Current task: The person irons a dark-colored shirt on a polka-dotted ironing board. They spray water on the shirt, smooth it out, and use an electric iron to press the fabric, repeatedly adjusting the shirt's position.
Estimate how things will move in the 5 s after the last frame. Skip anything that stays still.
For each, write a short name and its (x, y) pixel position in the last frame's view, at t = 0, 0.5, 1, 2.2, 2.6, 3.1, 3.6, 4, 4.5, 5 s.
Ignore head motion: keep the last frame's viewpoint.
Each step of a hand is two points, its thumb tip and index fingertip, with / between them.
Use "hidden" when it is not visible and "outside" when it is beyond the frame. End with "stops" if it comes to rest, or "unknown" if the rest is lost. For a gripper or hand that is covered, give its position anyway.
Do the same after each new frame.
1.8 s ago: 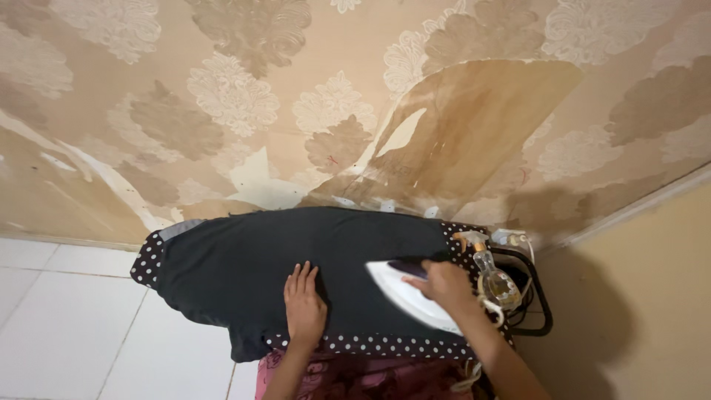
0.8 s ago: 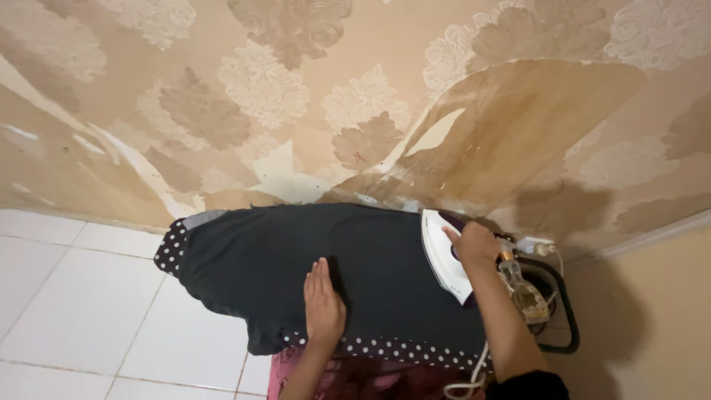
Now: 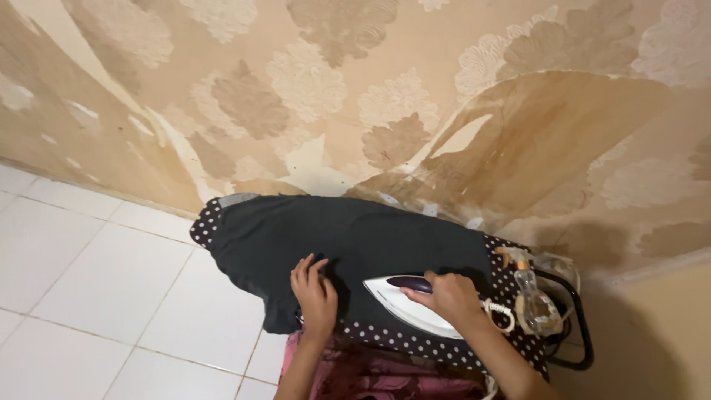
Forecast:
white and purple electric iron: (413, 302) (376, 280) (368, 239) (349, 248) (369, 274) (357, 231) (440, 245) (365, 232) (419, 240) (426, 275)
left hand: (322, 278)/(323, 261) (303, 254)/(291, 241) (307, 257)/(291, 241) (292, 259)/(286, 241) (292, 259)/(288, 242) stops
right hand: (403, 295)/(428, 285) (361, 281)/(389, 262) (353, 225)/(382, 219) (330, 238)/(356, 229) (357, 272)/(382, 255) (340, 207)/(369, 211) (428, 220)/(457, 222) (349, 214)/(379, 216) (405, 213)/(430, 214) (416, 259)/(441, 261)

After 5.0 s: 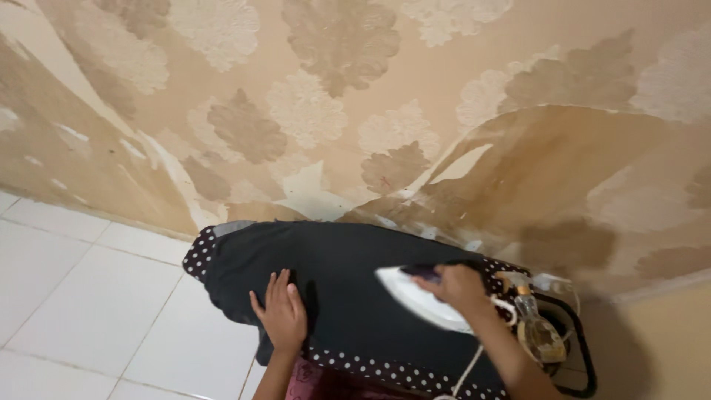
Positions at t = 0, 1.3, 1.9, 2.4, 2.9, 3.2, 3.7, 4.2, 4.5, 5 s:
white and purple electric iron: (424, 297) (412, 331) (412, 331) (412, 331) (387, 316) (370, 285) (474, 299) (437, 303) (378, 327) (466, 330)
clear spray bottle: (535, 327) (540, 336) (557, 358) (572, 363) stops
right hand: (415, 282)/(440, 283) (517, 347)/(543, 340) (531, 366)/(554, 362) (508, 302)/(532, 286) (385, 301)/(374, 278) (371, 265)/(362, 246) (481, 277)/(480, 255) (441, 279)/(438, 258) (380, 309)/(373, 286) (473, 309)/(473, 285)

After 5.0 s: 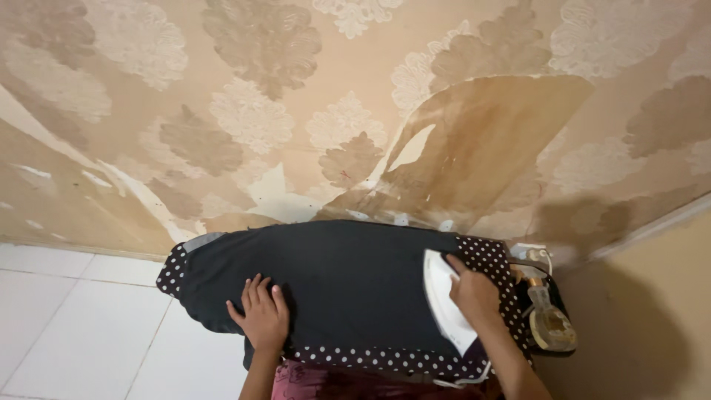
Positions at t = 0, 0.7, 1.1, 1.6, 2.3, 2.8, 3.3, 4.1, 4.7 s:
white and purple electric iron: (452, 300) (323, 267) (347, 256) (455, 268) (337, 292) (308, 276) (271, 256) (269, 256) (361, 276)
left hand: (275, 287)/(267, 279) (281, 290)/(268, 270) (283, 290)/(270, 270) (284, 291)/(271, 271) (275, 289)/(262, 270) (271, 287)/(259, 273) (272, 287)/(261, 275) (218, 281)/(207, 291) (218, 281)/(167, 292)
right hand: (452, 278)/(449, 255) (315, 248)/(306, 230) (341, 237)/(332, 219) (453, 243)/(452, 223) (327, 276)/(317, 258) (299, 258)/(290, 242) (266, 239)/(258, 224) (271, 244)/(261, 230) (361, 263)/(354, 245)

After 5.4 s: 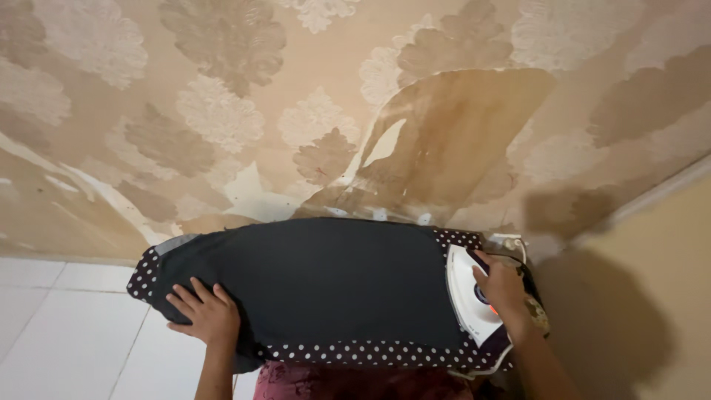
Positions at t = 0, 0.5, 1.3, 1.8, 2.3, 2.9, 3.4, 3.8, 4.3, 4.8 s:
white and purple electric iron: (475, 294) (488, 297) (486, 295) (486, 295) (486, 295) (488, 300) (502, 282) (403, 273) (328, 279) (313, 292)
dark shirt: (311, 283) (318, 283) (321, 285) (350, 279) (344, 277) (346, 275) (341, 272) (338, 272) (334, 271) (335, 266)
left hand: (216, 286)/(192, 279) (204, 288)/(190, 282) (199, 276)/(180, 278) (261, 264)/(243, 264) (253, 287)/(236, 290) (241, 273)/(239, 286) (242, 275)/(237, 286) (234, 275)/(234, 283) (260, 306)/(259, 303) (239, 287)/(242, 317)
right hand: (472, 266)/(477, 250) (476, 257)/(491, 255) (425, 241)/(427, 222) (469, 232)/(475, 212) (414, 324)/(413, 319) (490, 277)/(495, 257) (517, 264)/(518, 241) (405, 243)/(410, 222) (328, 258)/(341, 241) (322, 296)/(335, 273)

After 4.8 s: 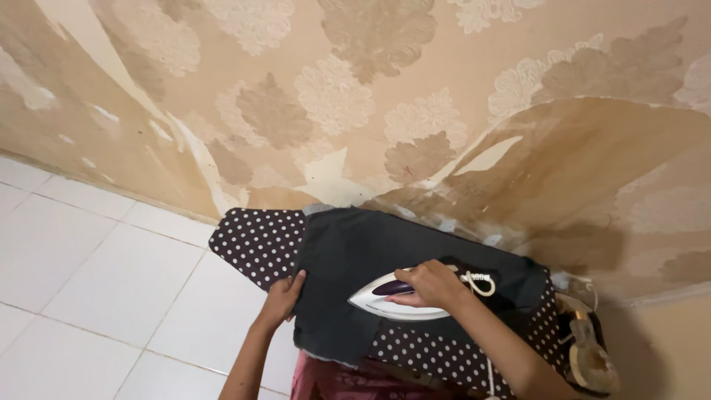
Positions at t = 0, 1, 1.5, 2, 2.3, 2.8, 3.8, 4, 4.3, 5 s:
white and purple electric iron: (402, 296) (339, 231) (366, 276) (417, 303) (414, 272) (325, 250) (412, 281) (410, 304) (450, 326) (443, 296)
right hand: (389, 300)/(403, 280) (328, 216)/(347, 207) (352, 275)/(368, 261) (411, 316)/(426, 295) (397, 263)/(421, 254) (303, 240)/(326, 235) (388, 259)/(408, 258) (385, 299)/(402, 285) (429, 331)/(443, 312) (420, 276)/(447, 277)

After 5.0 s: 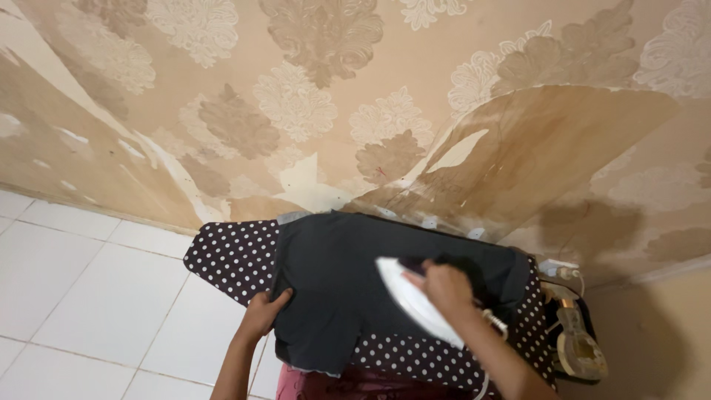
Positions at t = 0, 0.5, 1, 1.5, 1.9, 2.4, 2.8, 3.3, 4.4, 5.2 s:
white and purple electric iron: (422, 298) (429, 283) (341, 281) (446, 270) (344, 272) (324, 262) (343, 258) (317, 276) (337, 263) (418, 313)
left hand: (291, 289)/(287, 305) (293, 290)/(288, 304) (287, 292)/(284, 309) (290, 293)/(284, 311) (279, 287)/(281, 305) (278, 286)/(281, 309) (264, 291)/(265, 323) (270, 288)/(265, 298) (268, 287)/(264, 300) (269, 284)/(235, 276)
right hand: (403, 276)/(431, 275) (413, 254)/(436, 260) (321, 260)/(347, 258) (429, 240)/(451, 245) (322, 268)/(337, 254) (306, 257)/(327, 244) (325, 236)/(340, 225) (304, 267)/(304, 251) (327, 255)/(333, 238) (411, 300)/(417, 282)

